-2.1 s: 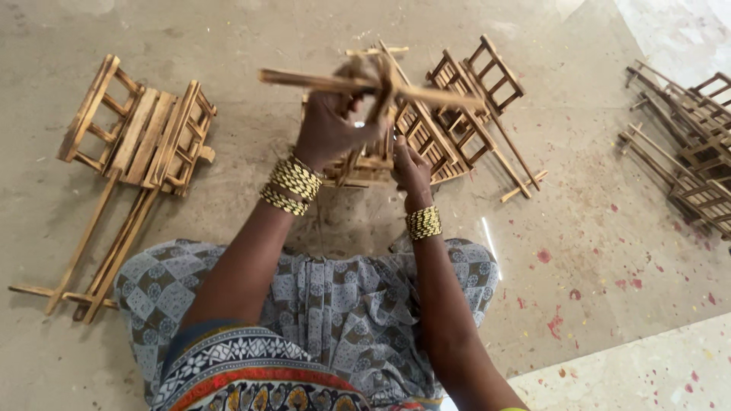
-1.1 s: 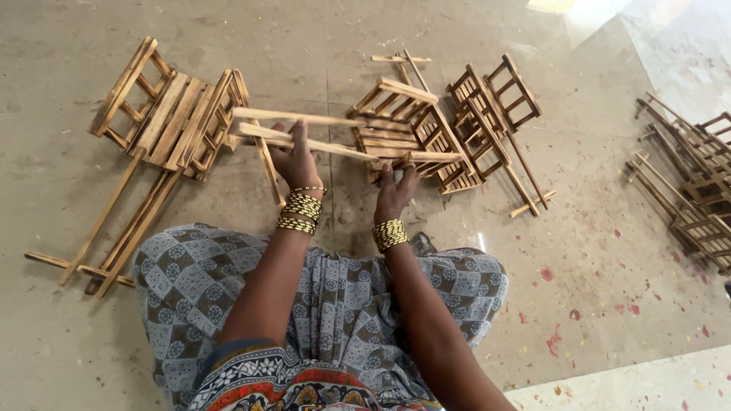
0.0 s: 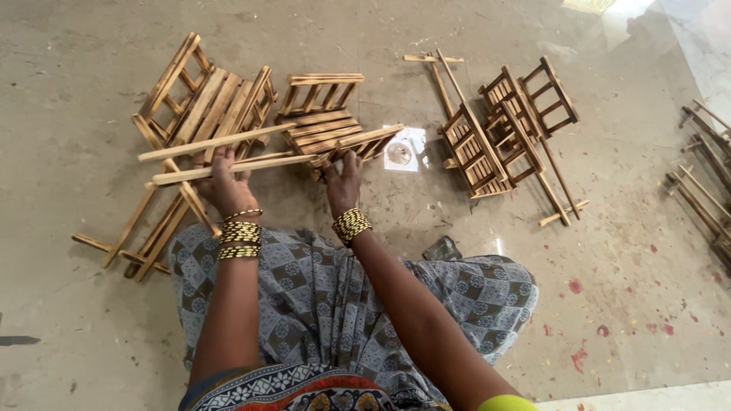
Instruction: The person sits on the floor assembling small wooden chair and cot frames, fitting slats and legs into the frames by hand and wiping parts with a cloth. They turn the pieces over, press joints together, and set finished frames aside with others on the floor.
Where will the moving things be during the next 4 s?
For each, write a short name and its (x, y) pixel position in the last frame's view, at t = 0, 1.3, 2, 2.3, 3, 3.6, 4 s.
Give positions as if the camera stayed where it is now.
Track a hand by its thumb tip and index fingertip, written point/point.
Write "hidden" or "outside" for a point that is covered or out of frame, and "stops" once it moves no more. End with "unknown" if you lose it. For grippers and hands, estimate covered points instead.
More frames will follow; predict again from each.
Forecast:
wooden toy cart frame: (322, 131) (258, 99) (256, 93) (282, 100) (285, 106) (276, 98) (283, 100)
small grey-white cloth: hidden (284, 149) (280, 137) (320, 146) (358, 154) (286, 138) (355, 128)
wide-slatted wooden toy cart frame: (215, 108) (215, 108) (215, 108) (215, 108) (174, 84) stops
left hand: (220, 153)/(200, 146) (160, 139)/(143, 116) (188, 114)/(190, 122) (291, 119)/(289, 115) (236, 155)/(230, 164) (199, 140)/(199, 138) (288, 127)/(278, 128)
right hand: (323, 158)/(337, 152) (285, 120)/(279, 124) (282, 106)/(274, 113) (321, 125)/(316, 130) (352, 147)/(348, 140) (280, 131)/(285, 109) (352, 119)/(354, 106)

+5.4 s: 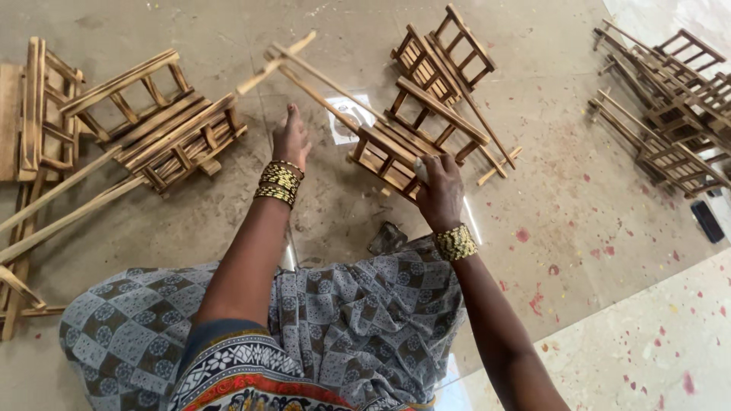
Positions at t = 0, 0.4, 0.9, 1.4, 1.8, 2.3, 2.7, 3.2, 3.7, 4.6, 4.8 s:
wooden toy cart frame: (405, 146) (391, 133) (315, 143) (298, 152) (301, 166) (288, 166) (303, 177) (328, 177) (315, 176) (323, 175) (334, 176)
small grey-white cloth: (420, 168) (443, 172) (386, 163) (340, 94) (267, 141) (242, 120) (254, 155) (289, 151) (221, 118) (258, 132) (298, 142)
left hand: (290, 94)/(297, 104) (238, 48)/(269, 52) (202, 33)/(212, 23) (219, 58)/(237, 3) (219, 24)/(241, 20) (157, 31)/(208, 24) (96, 86)/(145, 46) (103, 120)/(142, 101) (204, 156)/(145, 91) (194, 155)/(178, 90) (199, 148)/(186, 102)
right hand: (430, 178)/(425, 158) (432, 174)/(438, 157) (378, 167)/(385, 148) (320, 112)/(342, 84) (248, 158)/(250, 127) (230, 141)/(239, 109) (271, 171)/(256, 141) (275, 160)/(286, 141) (218, 126)/(223, 90) (260, 140)/(254, 122) (296, 141)/(300, 127)

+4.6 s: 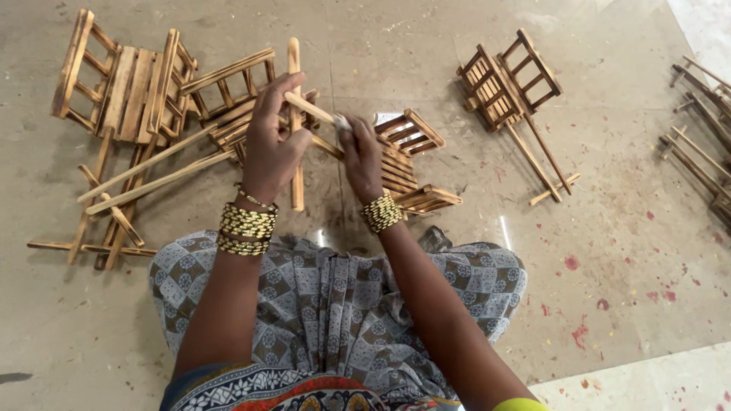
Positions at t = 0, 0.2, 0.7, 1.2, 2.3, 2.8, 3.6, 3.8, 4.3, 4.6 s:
wooden toy cart frame: (397, 166) (407, 167) (394, 167) (397, 168) (407, 169) (405, 170) (388, 166) (375, 162) (366, 154) (378, 153)
small grey-white cloth: (343, 123) (371, 138) (323, 138) hidden (360, 154) (354, 139) (401, 191) (381, 185) (399, 168) (390, 172)
left hand: (298, 132)/(299, 76) (302, 127)/(302, 87) (292, 89)/(303, 84) (296, 88)/(307, 82) (293, 94)/(306, 92) (284, 99)/(294, 99) (240, 94)/(250, 93) (228, 90)/(224, 83) (366, 180)/(367, 158) (373, 178)/(373, 163)
right hand: (344, 130)/(341, 114) (369, 137)/(375, 125) (327, 156)/(326, 130) (311, 154)/(315, 122) (359, 152)/(360, 139) (354, 139)/(353, 123) (402, 193)/(404, 181) (382, 187)/(385, 176) (392, 167)/(395, 152) (398, 185)/(389, 162)

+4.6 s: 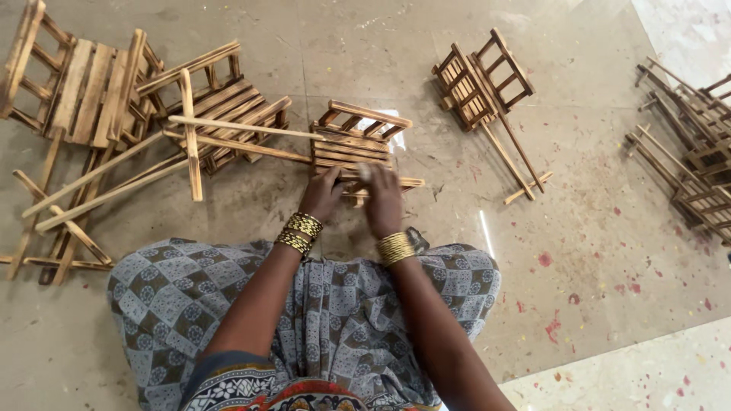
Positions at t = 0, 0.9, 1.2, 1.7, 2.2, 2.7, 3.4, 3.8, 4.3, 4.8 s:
wooden toy cart frame: (351, 154) (348, 157) (345, 156) (330, 153) (319, 161) (321, 158) (314, 163) (323, 161) stops
small grey-white cloth: (363, 174) (372, 178) (368, 189) (362, 210) (360, 155) (332, 181) (331, 159) (348, 176) (381, 152) (344, 150)
left hand: (346, 180)/(346, 164) (286, 168)/(268, 164) (277, 136)/(264, 133) (323, 147)/(268, 102) (314, 159)/(275, 110) (310, 159)/(272, 110) (306, 160)/(266, 111) (312, 159)/(274, 109) (312, 155)/(274, 105) (320, 156)/(286, 106)
right hand: (373, 186)/(363, 163) (380, 191)/(370, 172) (374, 190)/(374, 174) (354, 210)/(359, 198) (355, 154)/(362, 144) (333, 174)/(333, 165) (334, 160)/(328, 142) (339, 174)/(342, 164) (375, 159)/(386, 136) (356, 153)/(353, 111)

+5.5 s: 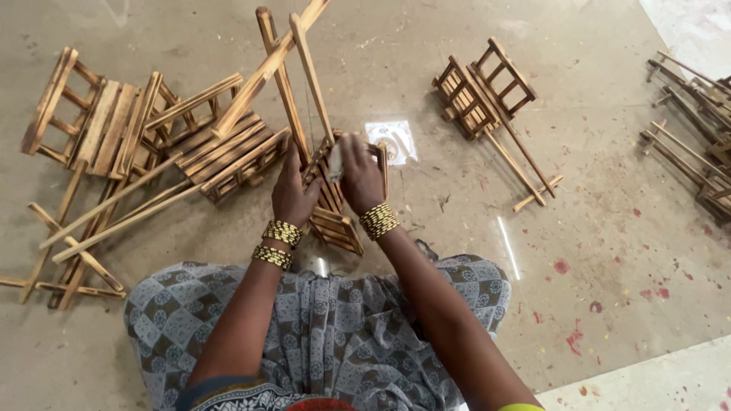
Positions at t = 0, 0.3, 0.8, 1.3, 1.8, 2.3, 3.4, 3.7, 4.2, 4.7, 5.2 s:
wooden toy cart frame: (329, 185) (329, 183) (327, 178) (326, 180) (326, 180) (327, 177) (336, 168) (337, 165) (335, 173) (329, 170) (314, 163)
small grey-white cloth: (336, 162) (349, 184) (347, 218) (351, 220) (352, 215) (370, 233) (343, 200) (352, 201) (379, 203) (378, 208) (365, 208)
left hand: (322, 177)/(288, 133) (320, 178)/(287, 133) (317, 175)/(284, 131) (313, 173)/(275, 127) (315, 171)/(279, 126) (308, 170)/(263, 128) (332, 176)/(327, 167) (330, 182)/(311, 164) (346, 180)/(313, 177) (334, 181)/(293, 178) (315, 186)/(265, 188)
right hand: (355, 159)/(344, 127) (343, 188)/(342, 172) (342, 226)/(343, 201) (340, 235)/(354, 200) (343, 228)/(353, 197) (366, 231)/(362, 218) (338, 218)/(329, 207) (346, 206)/(344, 198) (370, 212)/(369, 202) (362, 217)/(372, 194) (348, 219)/(353, 206)

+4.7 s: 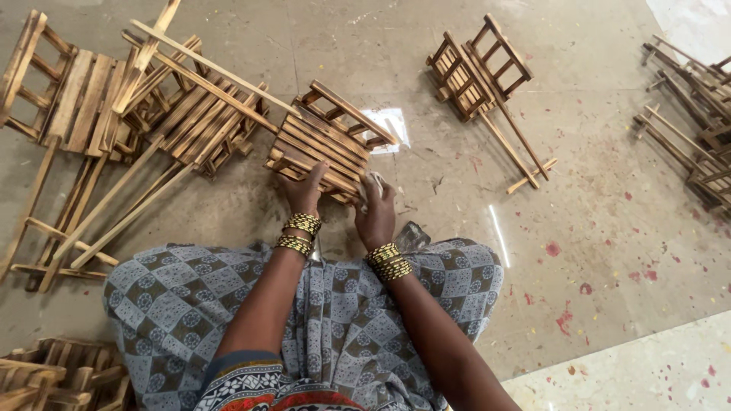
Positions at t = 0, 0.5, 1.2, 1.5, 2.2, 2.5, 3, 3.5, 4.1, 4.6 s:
wooden toy cart frame: (206, 128) (206, 128) (206, 128) (206, 128) (206, 128) (206, 128) (206, 128) (206, 128) (206, 128) (142, 121)
wooden toy cart frame: (320, 148) (303, 142) (190, 91) (169, 85) (167, 84) (170, 88) (166, 85) (148, 76) (130, 65) (131, 62)
small grey-white cloth: (370, 188) (356, 188) (260, 102) (242, 78) (243, 91) (247, 97) (238, 89) (223, 78) (207, 68) (209, 71)
left hand: (324, 160)/(283, 157) (305, 165)/(253, 167) (167, 119)/(177, 120) (138, 101)/(143, 112) (123, 140)/(156, 156) (84, 137)/(105, 143) (70, 121)/(102, 123) (48, 106)/(86, 98) (35, 100)/(81, 102) (119, 117)/(139, 114)
right hand: (354, 198)/(364, 173) (339, 200)/(344, 186) (261, 125)/(244, 108) (245, 105)/(230, 87) (252, 118)/(225, 93) (250, 122)/(228, 100) (246, 119)/(218, 91) (229, 103)/(203, 79) (213, 97)/(186, 66) (211, 101)/(189, 70)

